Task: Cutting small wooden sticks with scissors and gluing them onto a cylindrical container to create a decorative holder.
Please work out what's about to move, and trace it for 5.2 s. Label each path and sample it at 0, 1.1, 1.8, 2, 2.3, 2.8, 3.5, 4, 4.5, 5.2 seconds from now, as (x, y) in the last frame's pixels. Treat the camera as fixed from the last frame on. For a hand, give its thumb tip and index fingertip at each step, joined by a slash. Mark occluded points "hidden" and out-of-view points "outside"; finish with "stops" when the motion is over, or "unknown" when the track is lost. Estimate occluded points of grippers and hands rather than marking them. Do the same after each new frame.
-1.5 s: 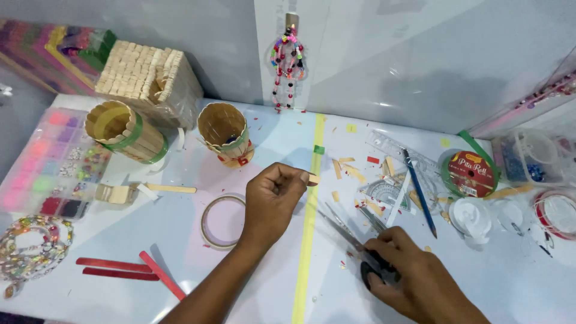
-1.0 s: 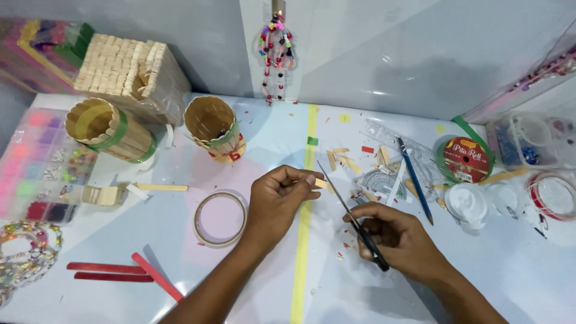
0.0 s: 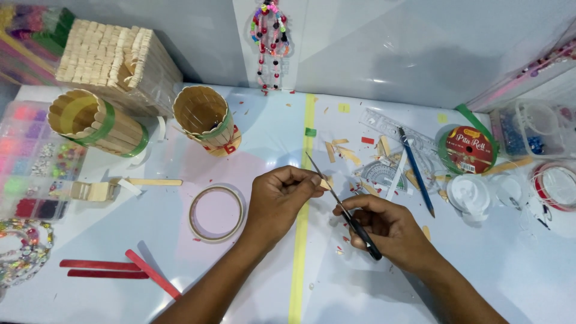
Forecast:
black-handled scissors: (347, 214) (347, 211) (346, 211) (349, 213) (350, 213) (361, 204) (362, 213) (401, 195) (392, 197) (363, 232)
small wooden stick piece: (324, 184) (323, 182) (324, 183) (325, 183) (325, 183) (308, 168) (319, 177) (347, 198) (352, 205) (347, 201)
left hand: (318, 180)/(320, 180) (317, 179)/(321, 180) (317, 179)/(320, 181) (319, 180)/(322, 182) (319, 180)/(322, 184) (297, 166)/(300, 168) (309, 172)/(311, 166) (339, 195)/(342, 192) (346, 202)/(348, 197) (344, 199)/(338, 196)
right hand: (349, 237)/(341, 209) (351, 236)/(343, 206) (351, 238)/(343, 207) (352, 235)/(343, 211) (355, 235)/(346, 210) (374, 227)/(348, 216) (369, 233)/(350, 220) (368, 208)/(392, 206) (359, 212)/(382, 208) (351, 218)/(359, 226)

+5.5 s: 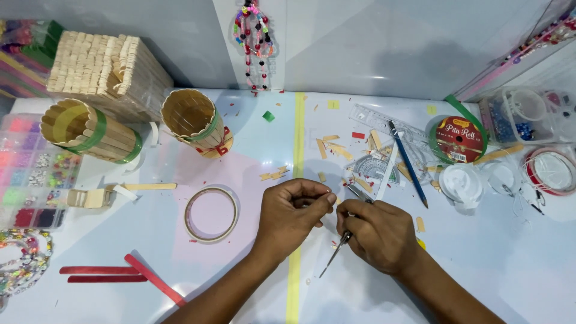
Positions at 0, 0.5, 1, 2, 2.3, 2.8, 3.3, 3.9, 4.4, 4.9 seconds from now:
black-handled scissors: (345, 238) (360, 211) (339, 221) (338, 218) stops
small wooden stick piece: (337, 200) (319, 179) (319, 182) (321, 184) stops
left hand: (333, 197)/(331, 198) (311, 179)/(302, 162) (312, 181)/(302, 166) (316, 184)/(303, 168) stops
right hand: (353, 215)/(350, 225) (335, 228)/(340, 213) (322, 245)/(325, 232) (321, 242)/(323, 228) (320, 242)/(324, 228) (322, 241)/(326, 229) (322, 241)/(327, 231) (320, 242)/(327, 232) (322, 241)/(326, 227) (320, 241)/(323, 226)

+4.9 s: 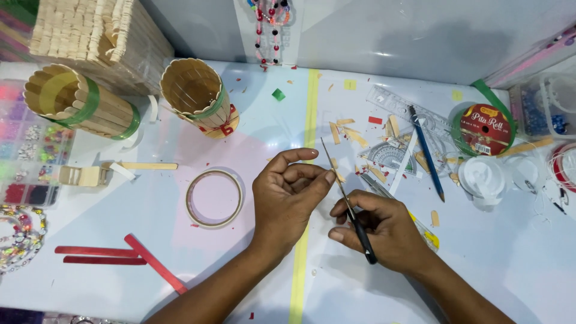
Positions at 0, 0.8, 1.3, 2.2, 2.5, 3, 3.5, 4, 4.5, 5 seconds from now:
black-handled scissors: (349, 208) (401, 188) (405, 188) (393, 192) (394, 189) (386, 196) (374, 204) (353, 211) stops
small wooden stick piece: (337, 176) (342, 179) (358, 193) (323, 168) (333, 173) (335, 175) (319, 163) (332, 171) (331, 172) (341, 174)
left hand: (331, 176)/(316, 158) (334, 176)/(321, 157) (352, 192)/(341, 168) (318, 168)/(303, 146) (326, 174)/(310, 148) (327, 174)/(313, 148) (311, 164)/(315, 147) (323, 170)/(327, 155) (322, 170)/(329, 159) (338, 185)/(339, 160)
right hand: (330, 234)/(334, 218) (364, 203)/(381, 201) (365, 205)/(389, 205) (357, 211)/(382, 212) (357, 206)/(375, 204) (354, 215)/(358, 206) (356, 224)/(378, 197) (383, 199)/(383, 182) (393, 202)/(388, 188) (385, 208)/(389, 200)

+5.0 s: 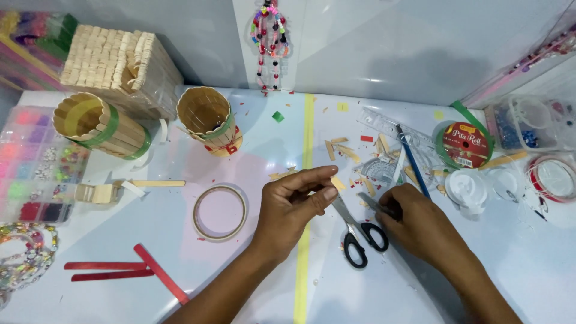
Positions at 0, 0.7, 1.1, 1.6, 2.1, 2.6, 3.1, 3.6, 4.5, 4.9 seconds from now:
small wooden stick piece: (337, 184) (343, 193) (349, 194) (354, 191) (347, 203) (354, 213) (356, 216) stops
yellow utility knife: (387, 212) (399, 211) (392, 214) (404, 201) (401, 184) (400, 185) (398, 187) (399, 186) (405, 196) (403, 195)
left hand: (335, 194)/(335, 171) (339, 199)/(342, 182) (342, 200)/(347, 183) (347, 198)/(347, 188) (341, 202)/(344, 206) (349, 212)/(349, 215) (351, 215)/(352, 219) (351, 214)/(353, 216) (353, 214)/(357, 218) (353, 216)/(356, 220)
right hand: (379, 217)/(383, 210) (364, 206)/(366, 191) (370, 206)/(363, 194) (366, 191)/(361, 190) (399, 191)/(358, 188) (375, 219)/(360, 198) (372, 217)/(359, 200) (370, 214)/(360, 198) (381, 215)/(372, 208) (377, 215)/(369, 205)

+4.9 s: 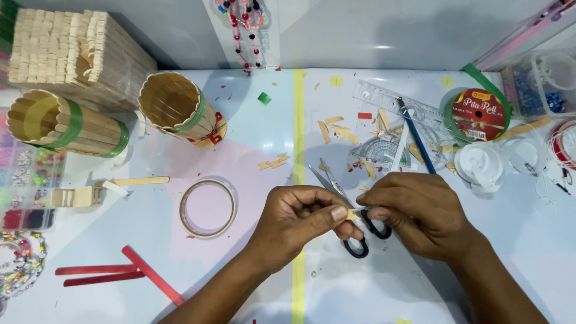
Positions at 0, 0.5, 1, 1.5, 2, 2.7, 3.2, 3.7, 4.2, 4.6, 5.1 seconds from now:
yellow utility knife: (393, 205) (394, 206) (420, 203) (407, 214) (400, 208) (401, 205) (403, 197) stops
right hand: (372, 211)/(363, 199) (379, 208)/(368, 200) (383, 216)/(382, 192) (369, 217)/(363, 207) (366, 210)/(367, 208) (367, 209)/(364, 209) (401, 208)/(365, 180) (382, 213)/(358, 189) (380, 213)/(355, 191) (375, 212)/(357, 188) (388, 204)/(363, 189)

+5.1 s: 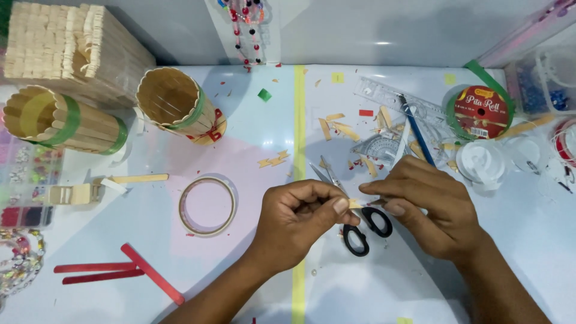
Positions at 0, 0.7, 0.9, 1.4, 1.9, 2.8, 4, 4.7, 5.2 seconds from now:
small wooden stick piece: (354, 204) (354, 206) (351, 201) (348, 197) (344, 193) (341, 190) (352, 198) stops
yellow utility knife: (404, 197) (399, 193) (397, 188) (398, 191) (394, 189) (392, 184) (397, 192) (399, 193) (390, 192)
left hand: (345, 204)/(349, 207) (347, 204)/(351, 208) (345, 200)/(350, 203) (341, 197)/(341, 200) (337, 194)/(338, 200) (334, 192)/(334, 199) (347, 200)/(345, 204) (347, 202)/(346, 206) (345, 198)/(343, 194)
right hand: (390, 203)/(365, 187) (372, 206)/(356, 184) (373, 200)/(358, 176) (373, 199)/(362, 184) (366, 192)/(362, 185) (363, 182)/(363, 174) (361, 194)/(358, 187) (363, 193)/(355, 193) (360, 188)/(359, 197)

